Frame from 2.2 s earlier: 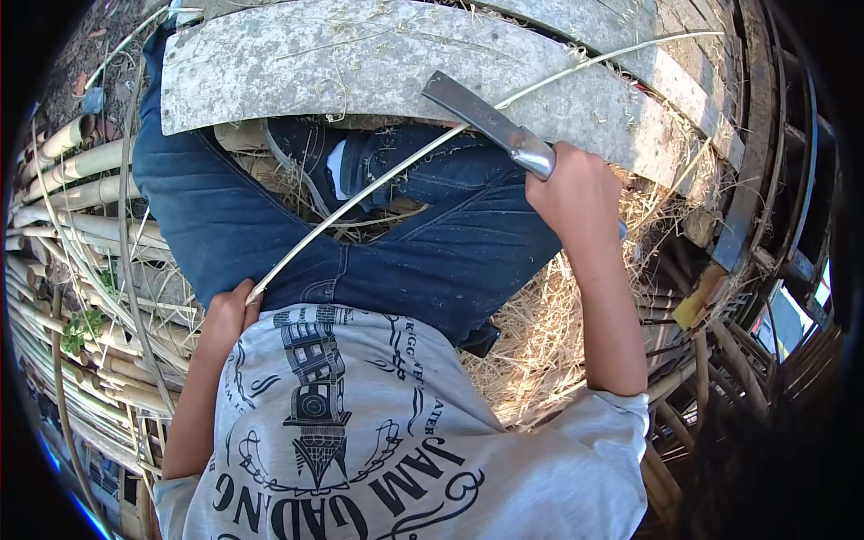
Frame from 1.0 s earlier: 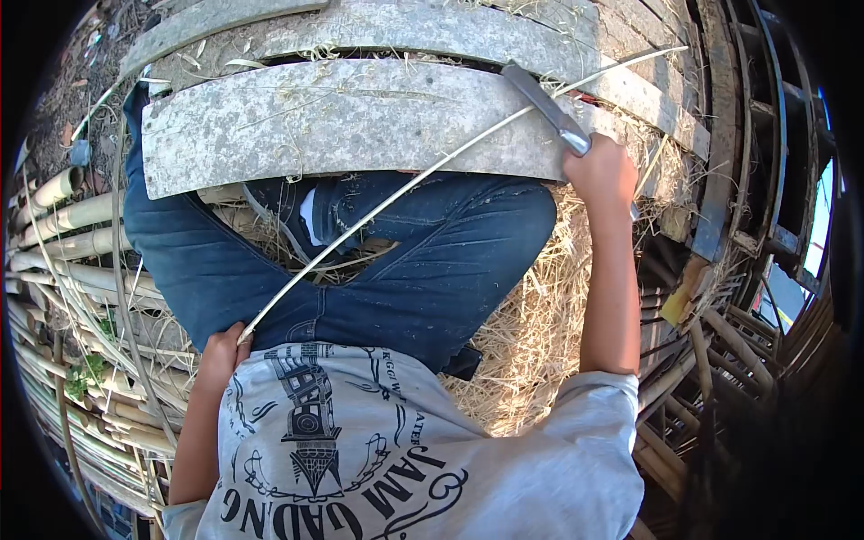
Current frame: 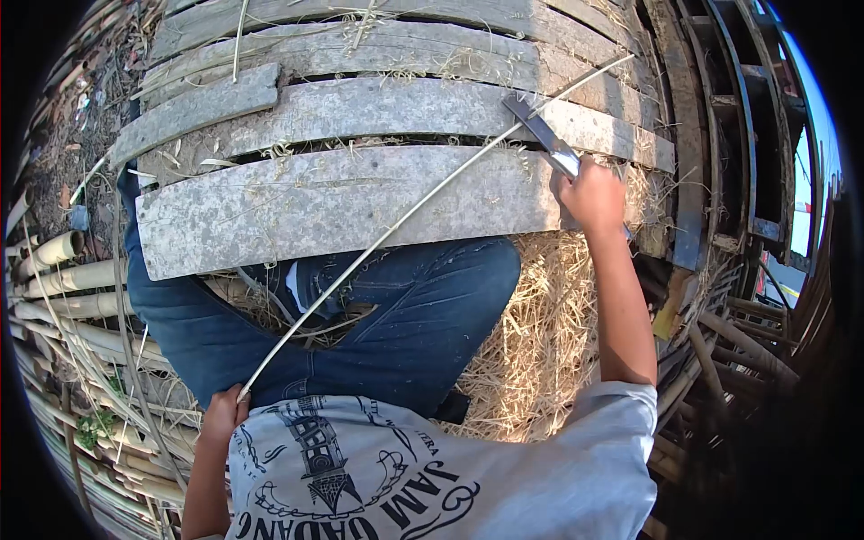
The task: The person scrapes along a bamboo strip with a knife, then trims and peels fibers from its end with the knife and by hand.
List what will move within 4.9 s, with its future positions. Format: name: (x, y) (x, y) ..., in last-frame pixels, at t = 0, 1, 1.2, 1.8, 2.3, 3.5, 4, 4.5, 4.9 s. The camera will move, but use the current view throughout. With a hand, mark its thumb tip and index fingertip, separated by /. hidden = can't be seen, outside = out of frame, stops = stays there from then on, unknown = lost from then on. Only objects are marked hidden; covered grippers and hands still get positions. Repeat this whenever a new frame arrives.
steel-handled knife: (562, 157) (508, 203) (469, 215) (563, 177) (501, 220) (352, 309) (468, 238) (405, 289) (352, 314)
long thin bamboo strip: (439, 186) (417, 186) (426, 180) (425, 205) (420, 206) (369, 227) (375, 229) (358, 250) (337, 271)
left hand: (245, 395)/(243, 400) (235, 406)/(224, 421) (233, 403)/(225, 419) (234, 397)/(229, 410) (232, 398)/(228, 412) (224, 414)/(214, 424) (227, 412)/(212, 408) (228, 409)/(205, 398) (227, 410)/(208, 397)
right hand: (569, 177)/(583, 174) (498, 228)/(508, 230) (493, 227)/(504, 213) (568, 199)/(584, 194) (529, 224)/(540, 218) (354, 335)/(366, 318) (458, 242)/(455, 267) (396, 294)/(398, 320) (347, 325)/(357, 338)

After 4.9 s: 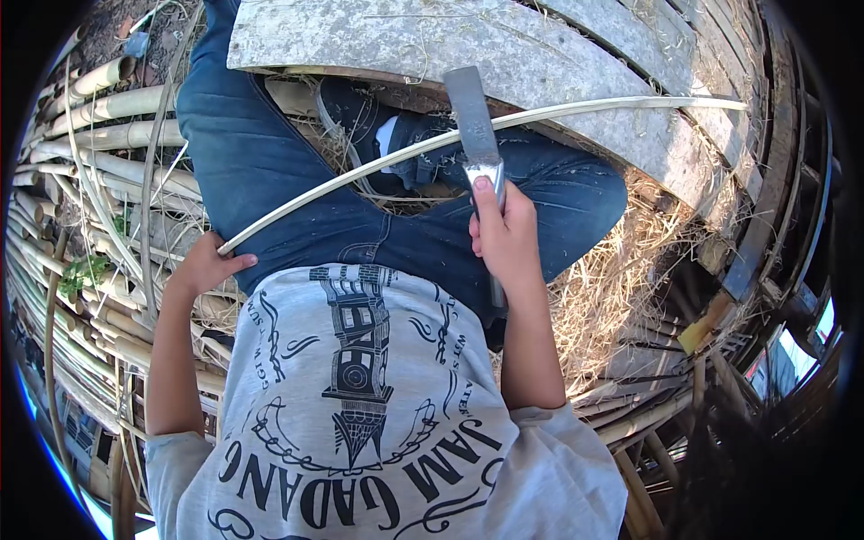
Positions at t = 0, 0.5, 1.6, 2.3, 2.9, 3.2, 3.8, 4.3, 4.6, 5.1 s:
steel-handled knife: (483, 173) (503, 165) (507, 170) (532, 166) (539, 163) (478, 174) (491, 166) (513, 162) (452, 184) (467, 186)
long thin bamboo strip: (445, 139) (463, 125) (466, 127) (484, 113) (475, 118) (492, 110) (457, 125) (464, 123) (472, 119) (484, 115)
left hand: (253, 260)/(230, 242) (264, 245)/(250, 240) (268, 239)/(261, 241) (268, 235)/(259, 243) (269, 236)/(257, 239) (268, 236)/(256, 234) (271, 237)/(256, 235) (271, 236)/(258, 234) (271, 236)/(259, 233) (273, 242)/(260, 241)
right hand: (478, 180)/(473, 204) (496, 170)/(490, 200) (498, 176)/(490, 204) (524, 166)/(510, 195) (532, 159)/(515, 180) (474, 176)/(464, 199) (491, 166)/(481, 196) (506, 164)/(486, 186) (447, 190)/(437, 208) (456, 193)/(447, 209)

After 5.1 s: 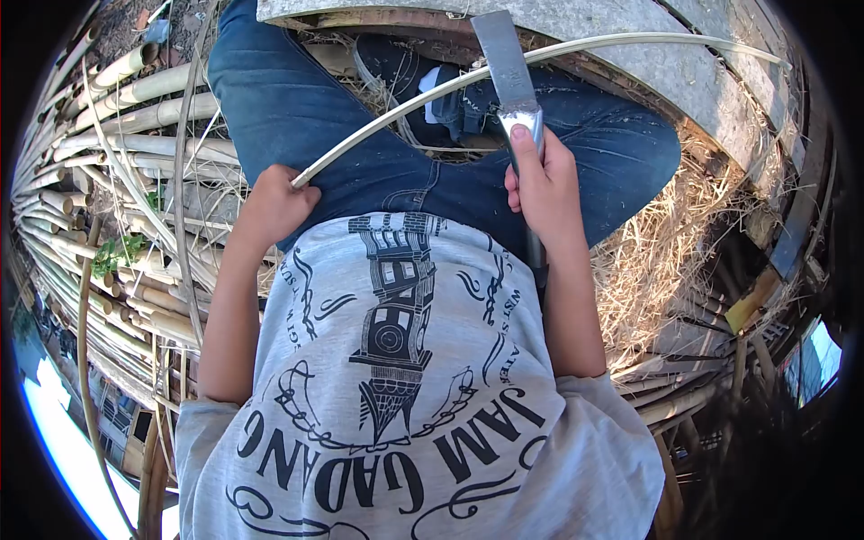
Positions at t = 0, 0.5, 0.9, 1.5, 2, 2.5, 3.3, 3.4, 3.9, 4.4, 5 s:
steel-handled knife: (521, 121) (562, 113) (565, 104) (523, 128) (571, 102) (526, 118) (521, 121) (523, 123) (555, 120) (507, 139) (527, 125)
long thin bamboo strip: (532, 57) (528, 58) (530, 49) (545, 55) (540, 45) (550, 41) (548, 45) (546, 49) (518, 60) (527, 59) (538, 48)
left hand: (312, 192)/(299, 193) (357, 173)/(339, 178) (366, 159)/(346, 165) (384, 157)/(357, 164) (396, 139)/(364, 149) (416, 131)/(379, 138) (434, 146)/(398, 141) (433, 153)/(408, 147) (388, 163)/(362, 193) (394, 167)/(362, 193) (400, 148)/(371, 177)
right hand: (511, 127)/(501, 147) (556, 115)/(537, 133) (561, 105)/(538, 129) (517, 134)/(508, 149) (567, 103)/(546, 131) (519, 123)/(510, 147) (523, 122)/(508, 157) (526, 122)/(508, 155) (547, 122)/(531, 144) (502, 144)/(496, 167) (531, 129)/(512, 157)

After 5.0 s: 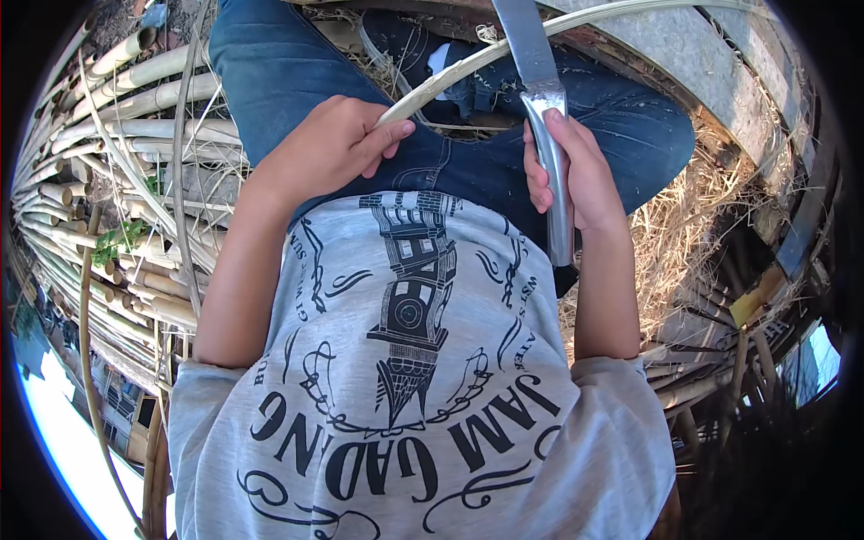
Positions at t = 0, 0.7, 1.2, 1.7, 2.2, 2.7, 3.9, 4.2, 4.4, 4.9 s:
steel-handled knife: (545, 103) (506, 115) (527, 115) (570, 93) (519, 116) (522, 119) (517, 130) (540, 106) (541, 108) (527, 67)
long thin bamboo strip: (559, 24) (535, 18) (548, 25) (533, 25) (547, 27) (535, 24) (536, 29) (501, 37) (495, 40) (452, 88)
left hand: (411, 123)/(379, 153) (417, 107)/(381, 136) (418, 118)/(382, 143) (422, 111)/(387, 137) (421, 119)/(385, 138) (429, 109)/(391, 134) (432, 110)/(394, 137) (421, 107)/(390, 133) (415, 108)/(389, 121) (410, 124)/(390, 128)
right hand: (550, 107)/(529, 135) (517, 119)/(493, 152) (524, 120)/(513, 149) (561, 97)/(541, 112) (524, 119)/(509, 145) (525, 121)/(512, 151) (515, 134)/(504, 163) (552, 110)/(516, 139) (517, 130)/(517, 129) (481, 86)/(494, 80)

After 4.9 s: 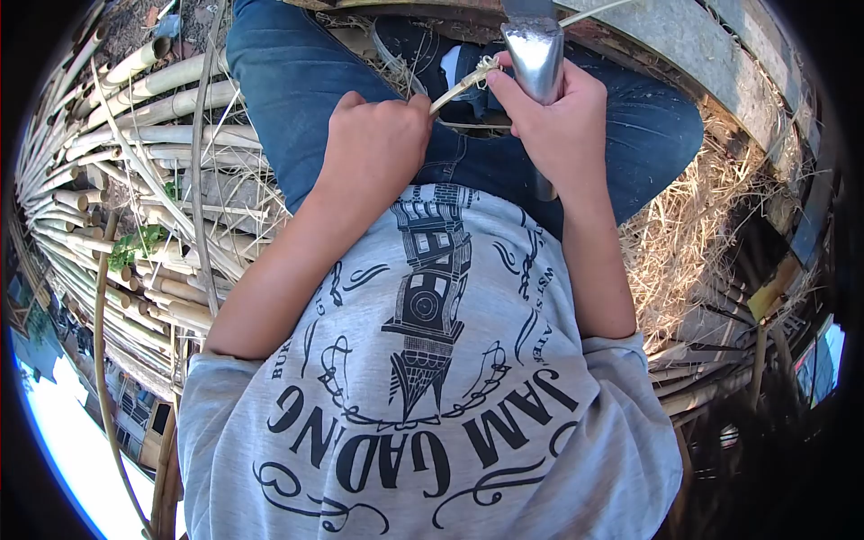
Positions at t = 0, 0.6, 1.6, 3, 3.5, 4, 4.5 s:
steel-handled knife: (535, 57) (651, 78) (629, 70) (547, 126) (569, 124) (721, 109) (585, 107)
long thin bamboo strip: (466, 82) (545, 32) (531, 26) (554, 42) (548, 37) (537, 39) (525, 27)
left hand: (427, 117)/(408, 122) (432, 117)/(413, 124) (430, 124)/(389, 160) (470, 126)/(424, 161) (457, 122)/(418, 150) (424, 136)/(394, 149) (398, 124)/(387, 133)
right hand: (493, 75)/(505, 71) (602, 64)/(602, 66) (592, 75)/(585, 68) (542, 151)/(559, 121) (567, 154)/(586, 117) (710, 128)/(725, 112) (558, 126)/(574, 118)

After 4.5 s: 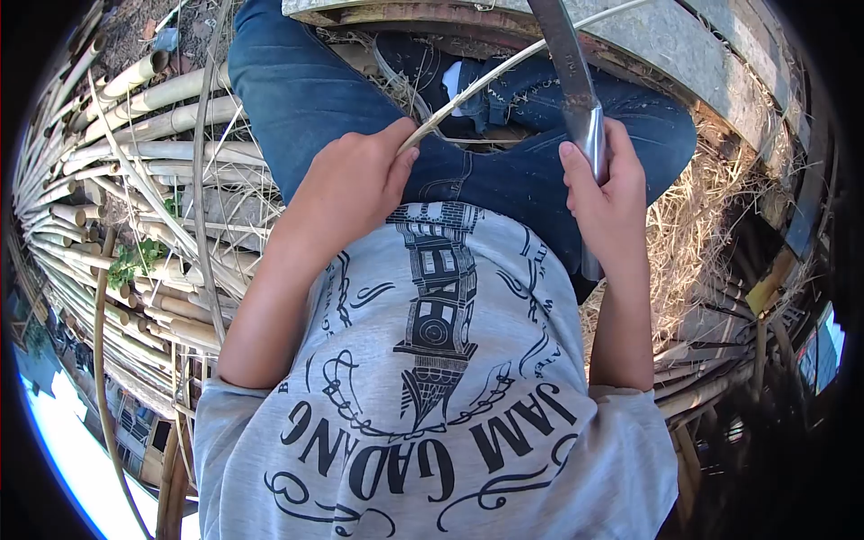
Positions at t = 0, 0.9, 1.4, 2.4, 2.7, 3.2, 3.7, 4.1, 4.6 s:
steel-handled knife: (589, 124) (597, 62) (607, 57) (605, 54) (594, 63) (589, 70) (602, 65) (594, 58) (571, 65)
long thin bamboo strip: (533, 49) (542, 24) (547, 30) (544, 25) (547, 25) (550, 22) (547, 22) (541, 25) (532, 29)
left hand: (413, 144)/(401, 153) (392, 123)/(375, 131) (391, 133)/(377, 132) (391, 125)/(379, 120) stops
right hand: (564, 144)/(578, 135) (597, 58)/(572, 80) (602, 49)/(584, 75) (594, 47)/(585, 87) (580, 54)/(570, 94) (573, 63)/(563, 102) (595, 60)/(588, 99) (585, 52)/(579, 95) (556, 66)/(552, 107)

